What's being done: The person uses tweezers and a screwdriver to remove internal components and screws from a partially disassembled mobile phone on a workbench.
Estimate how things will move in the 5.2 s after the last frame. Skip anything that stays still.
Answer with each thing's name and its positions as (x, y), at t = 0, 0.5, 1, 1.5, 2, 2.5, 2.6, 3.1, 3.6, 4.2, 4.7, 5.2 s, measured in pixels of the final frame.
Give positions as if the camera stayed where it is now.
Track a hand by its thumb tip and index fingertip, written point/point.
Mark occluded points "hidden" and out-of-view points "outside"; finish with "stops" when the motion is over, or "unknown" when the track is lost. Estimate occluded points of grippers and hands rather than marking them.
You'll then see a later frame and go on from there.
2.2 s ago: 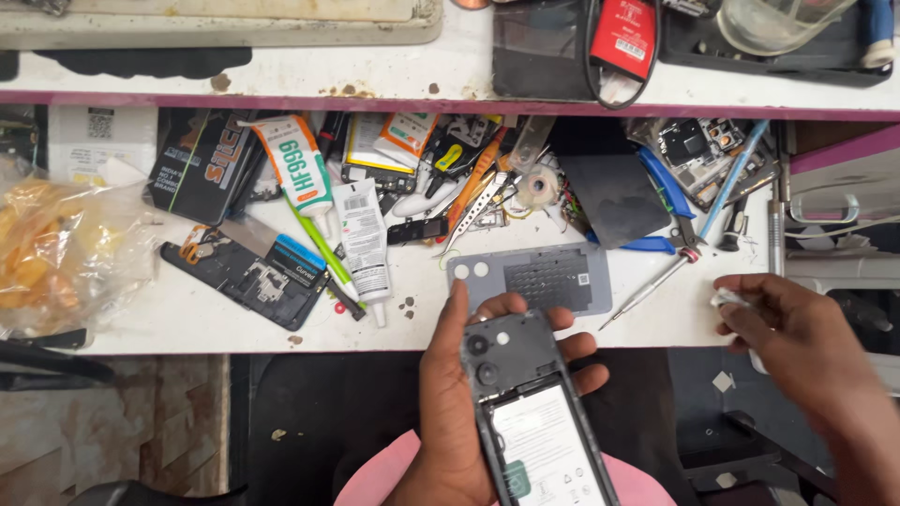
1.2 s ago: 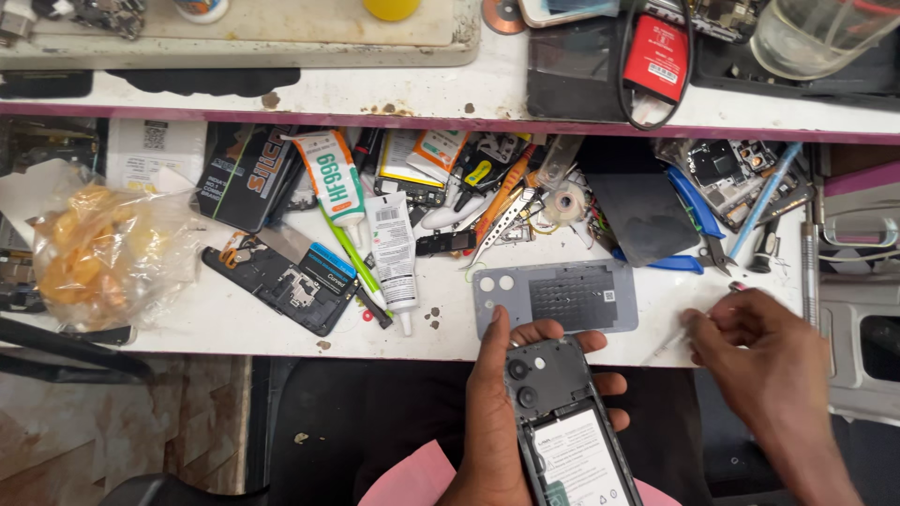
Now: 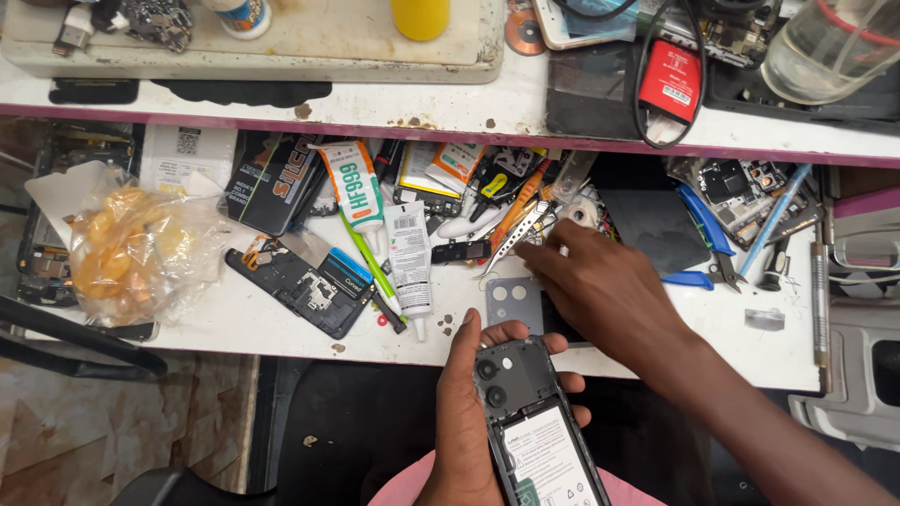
black phone with exposed battery: (534, 429) (522, 426) (502, 419) (508, 430) (516, 428) (516, 426) (516, 426) (510, 428) stops
curved metal tweezers: (517, 235) (535, 253) (705, 200) (711, 363) (678, 347) (645, 333) (647, 330) (648, 322) (657, 320) (650, 320) (637, 366) (682, 341)
left hand: (469, 316)/(521, 336) (453, 314)/(508, 333) (428, 304)/(478, 318) (469, 300)/(528, 316) (488, 296)/(542, 317) (487, 294)/(537, 318) (489, 295)/(539, 317) (489, 295)/(536, 321) stops
right hand: (551, 277)/(528, 251) (552, 272)/(525, 248) (715, 211)/(703, 189) (681, 363)/(688, 360) (658, 349)/(652, 333) (628, 345)/(630, 306) (636, 343)/(637, 289) (634, 328)/(636, 281) (642, 327)/(635, 293) (635, 336)/(622, 296) (618, 367)/(622, 346) (654, 337)/(653, 332)

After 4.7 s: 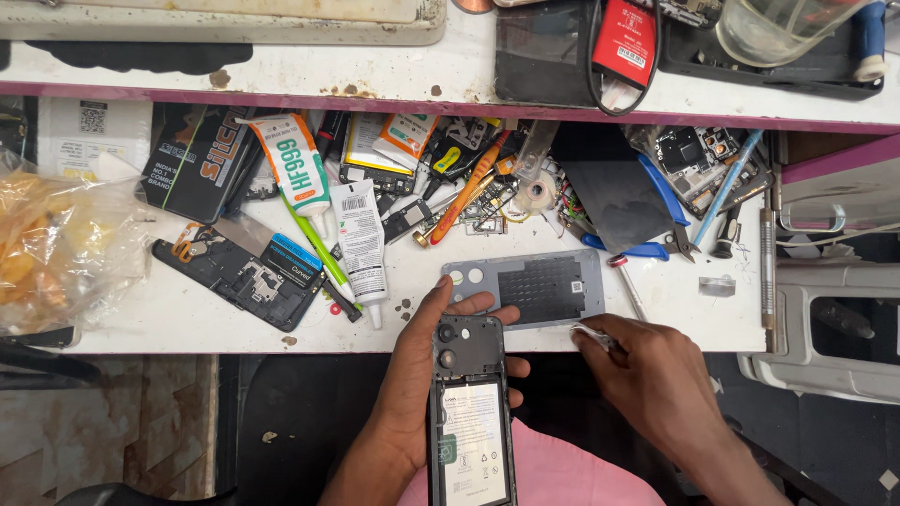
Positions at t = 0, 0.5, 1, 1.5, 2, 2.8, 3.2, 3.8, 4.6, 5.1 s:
black phone with exposed battery: (471, 413) (472, 415) (508, 428) (525, 426) (536, 421) (553, 423) (563, 420) (548, 405) (534, 384) (540, 399)
curved metal tweezers: (599, 339) (643, 310) (551, 383) (522, 398) (520, 401) (554, 409) (559, 406) (540, 416) (528, 437) (554, 427)
left hand: (440, 280)/(493, 302) (440, 281)/(492, 302) (435, 283)/(550, 322) (435, 292)/(561, 317) (427, 300)/(560, 315) (433, 336)/(578, 313) (428, 326)/(577, 311) (414, 361)/(546, 297) (413, 415)/(526, 289) (395, 381)/(524, 302)
right hand: (581, 341)/(584, 319) (615, 308)/(614, 302) (576, 415)/(563, 374) (560, 425)/(539, 385) (552, 431)/(538, 391) (588, 420)/(571, 402) (583, 431)/(578, 393) (576, 454)/(559, 410) (565, 446)/(541, 449) (589, 457)/(577, 437)

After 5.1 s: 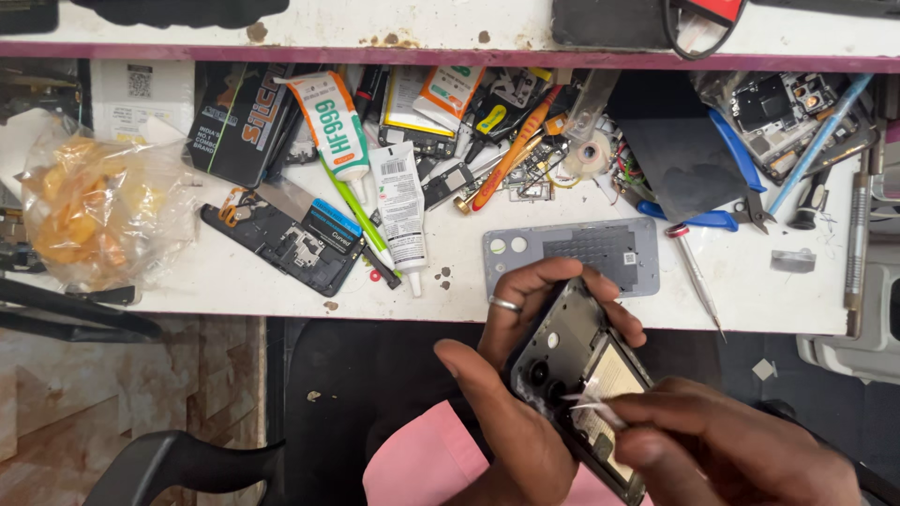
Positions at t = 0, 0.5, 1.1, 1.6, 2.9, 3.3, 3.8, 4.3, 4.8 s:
black phone with exposed battery: (591, 384) (595, 379) (594, 381) (589, 393) (604, 430) (611, 431) (614, 429) stops
curved metal tweezers: (602, 410) (572, 420) (601, 429) (606, 407) (610, 408) (605, 404) (601, 412) (613, 423) (611, 413)
left hand: (432, 355)/(575, 276) (416, 355)/(578, 275) (452, 398)/(604, 277) (462, 356)/(601, 279) (466, 299)/(632, 311) (478, 301)/(638, 321) (485, 320)/(641, 328) (477, 319)/(646, 323) (486, 313)/(645, 326)
right hand: (641, 445)/(627, 423) (592, 450)/(592, 414) (627, 455)/(635, 431) (620, 442)/(621, 391) (641, 446)/(642, 397) (643, 451)/(629, 404) (660, 472)/(631, 414) (633, 455)/(631, 387) (663, 477)/(634, 413)

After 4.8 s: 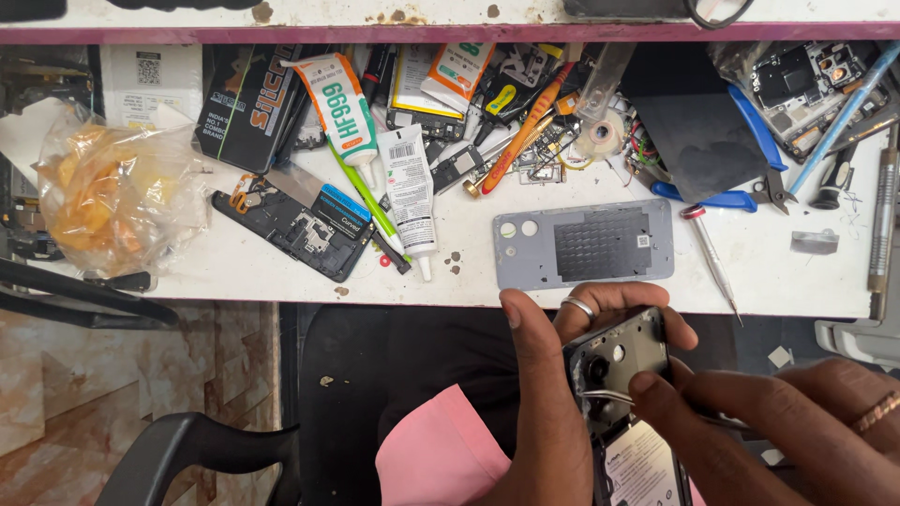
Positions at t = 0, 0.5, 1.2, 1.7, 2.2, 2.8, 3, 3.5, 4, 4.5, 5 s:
black phone with exposed battery: (629, 415) (613, 399) (617, 412) (620, 417) (625, 419) (622, 399) (623, 399) (624, 422) (626, 426) (626, 396) (621, 392)
curved metal tweezers: (622, 399) (610, 397) (620, 409) (614, 399) (614, 409) (618, 404) (620, 404) (632, 423) (624, 420) (609, 430) (608, 432)
left hand: (493, 298)/(657, 310) (493, 315)/(624, 296) (472, 300)/(640, 306) (478, 296)/(653, 310) (491, 302)/(658, 320) (488, 297)/(648, 303) (492, 297)/(650, 303) (486, 303)/(651, 321) (496, 304)/(663, 326) (482, 317)/(627, 301) (476, 325)/(616, 294)
right hand: (674, 463)/(645, 399) (656, 445)/(648, 406) (648, 435)/(641, 378) (647, 441)/(634, 381) (631, 427)/(640, 388) (639, 440)/(653, 390) (642, 443)/(655, 387) (653, 443)/(653, 404) (640, 450)/(649, 404) (622, 452)/(650, 415) (630, 462)/(645, 418)

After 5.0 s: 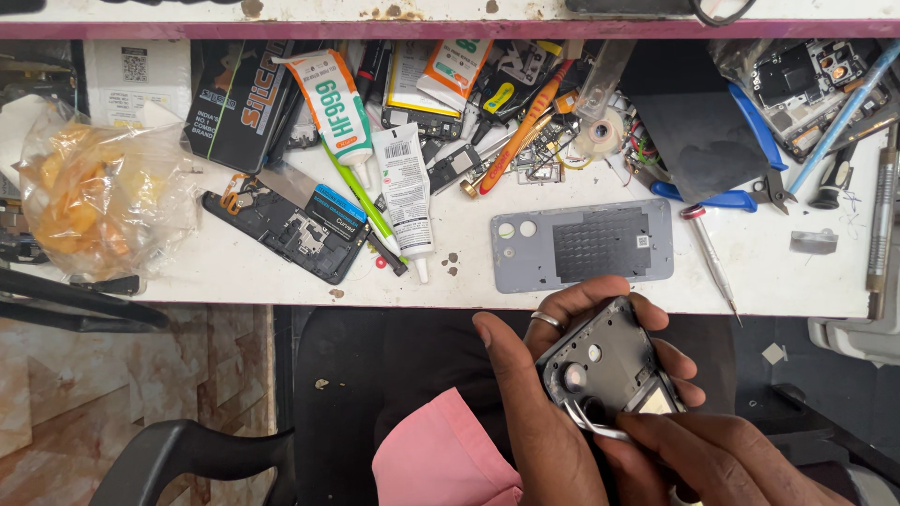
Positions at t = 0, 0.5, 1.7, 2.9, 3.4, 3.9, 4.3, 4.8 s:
black phone with exposed battery: (619, 391) (625, 394) (620, 421) (645, 355) (612, 315) (616, 325) (597, 353) (643, 318)
curved metal tweezers: (605, 430) (645, 397) (653, 453) (662, 460) (777, 255) (730, 292) (687, 310) (653, 355)
left hand: (472, 325)/(613, 292) (497, 331)/(637, 307) (535, 344)/(670, 356) (594, 302)/(672, 324) (501, 139)/(633, 151) (489, 128)/(618, 145) (455, 150)/(608, 163) (431, 248)/(595, 165)
right hand: (626, 460)/(642, 416) (639, 407)/(641, 384) (632, 450)/(660, 414) (640, 437)/(649, 403) (763, 280)/(766, 248) (730, 317)/(734, 267) (692, 336)/(698, 289) (683, 386)/(688, 327)

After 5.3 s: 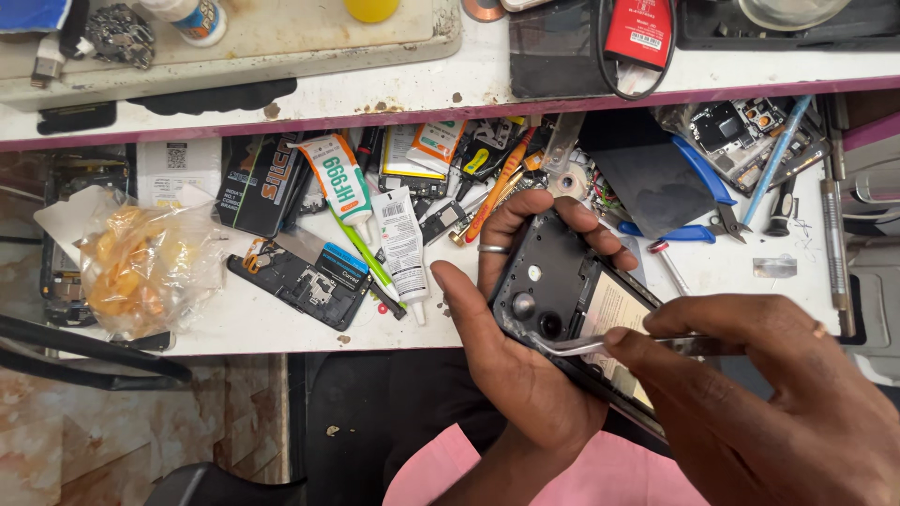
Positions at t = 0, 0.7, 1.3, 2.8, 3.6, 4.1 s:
black phone with exposed battery: (584, 316) (596, 323) (586, 311) (570, 310) (566, 296) (585, 359)
curved metal tweezers: (605, 343) (600, 341) (572, 346) (577, 346) (568, 336) (646, 329)
left hand: (429, 269)/(539, 207) (443, 276)/(557, 211) (436, 288)/(562, 204) (424, 273)/(575, 202) (439, 291)/(572, 206) (426, 269)/(571, 220)
right hand: (649, 373)/(619, 342) (658, 388)/(631, 345) (624, 374)/(610, 333) (619, 393)/(607, 343) (596, 352)/(603, 330) (633, 339)/(623, 280)

